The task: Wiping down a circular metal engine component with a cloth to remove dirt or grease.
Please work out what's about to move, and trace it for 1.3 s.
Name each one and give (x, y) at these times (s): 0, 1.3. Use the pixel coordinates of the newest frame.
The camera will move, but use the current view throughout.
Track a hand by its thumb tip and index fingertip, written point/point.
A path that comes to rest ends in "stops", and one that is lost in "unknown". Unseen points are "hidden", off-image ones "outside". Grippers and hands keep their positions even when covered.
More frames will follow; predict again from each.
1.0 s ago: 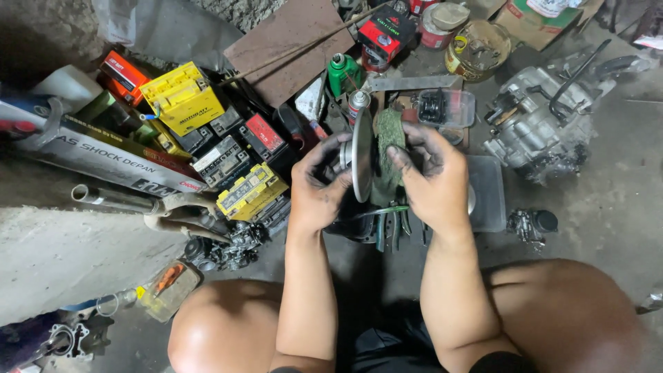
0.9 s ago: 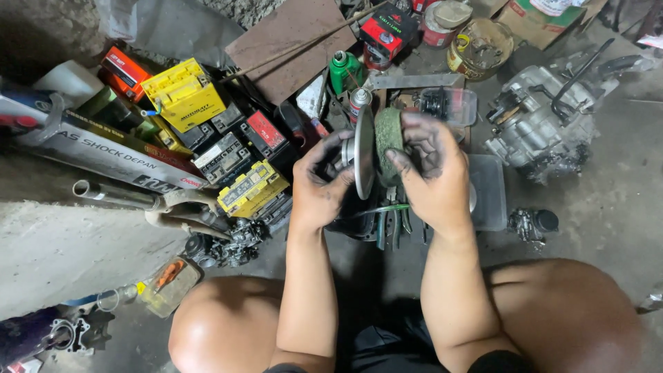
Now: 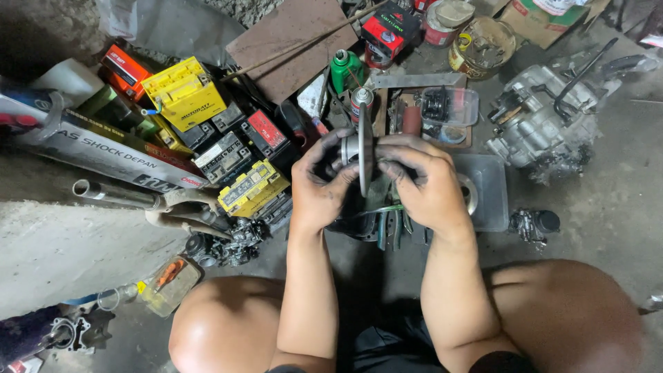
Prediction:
right hand: (378, 162)/(374, 154) (393, 165)/(397, 169)

